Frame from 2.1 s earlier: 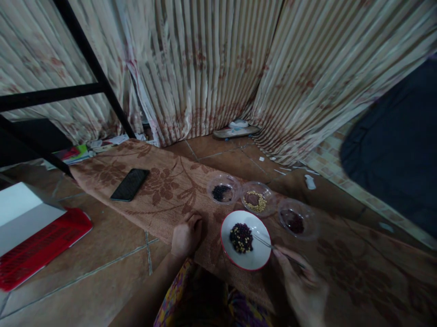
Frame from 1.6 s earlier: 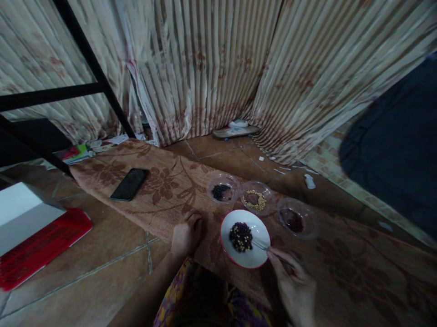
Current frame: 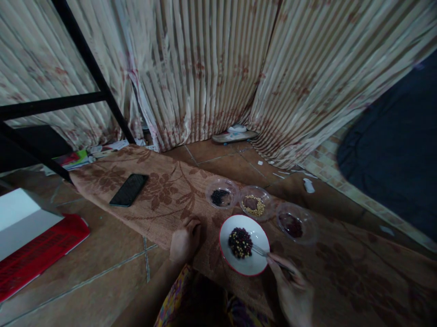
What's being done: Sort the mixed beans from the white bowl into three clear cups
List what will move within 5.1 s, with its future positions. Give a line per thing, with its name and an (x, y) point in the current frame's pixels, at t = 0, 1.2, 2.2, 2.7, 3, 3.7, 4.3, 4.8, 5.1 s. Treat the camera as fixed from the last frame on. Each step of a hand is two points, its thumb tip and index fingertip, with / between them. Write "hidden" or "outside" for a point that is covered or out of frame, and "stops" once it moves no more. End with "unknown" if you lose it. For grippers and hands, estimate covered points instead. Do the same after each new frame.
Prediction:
metal fork: (271, 259) (273, 259) (271, 259) (271, 259) (271, 259) (272, 259) (282, 224) (272, 258) (273, 257)
right hand: (271, 259)/(271, 258) (271, 261)/(270, 259) (267, 260)/(267, 258) (267, 259)/(266, 258) (268, 260)/(267, 259) (269, 260)/(268, 259) (280, 223)/(279, 223) (269, 260)/(270, 256) (269, 258)/(270, 256)

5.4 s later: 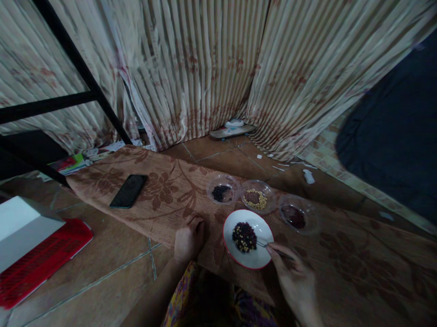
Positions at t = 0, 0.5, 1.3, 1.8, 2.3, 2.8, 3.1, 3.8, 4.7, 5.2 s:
metal fork: (274, 248) (271, 251) (272, 250) (289, 217) (272, 246) (260, 238) (257, 238) (268, 236) (267, 239) (260, 239)
right hand: (270, 249)/(269, 247) (267, 253)/(265, 250) (269, 251)/(268, 249) (287, 212)/(287, 212) (269, 246)/(268, 244) (258, 241)/(257, 238) (256, 240)/(255, 238) (264, 239)/(265, 236) (265, 241)/(262, 237) (258, 240)/(255, 237)

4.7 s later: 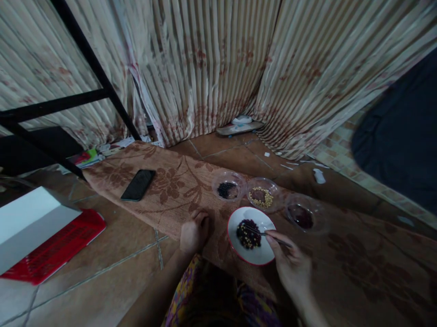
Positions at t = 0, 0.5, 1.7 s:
metal fork: (271, 236) (264, 236) (262, 236)
right hand: (269, 238)/(266, 234) (262, 237)/(259, 234) (260, 239)/(258, 236)

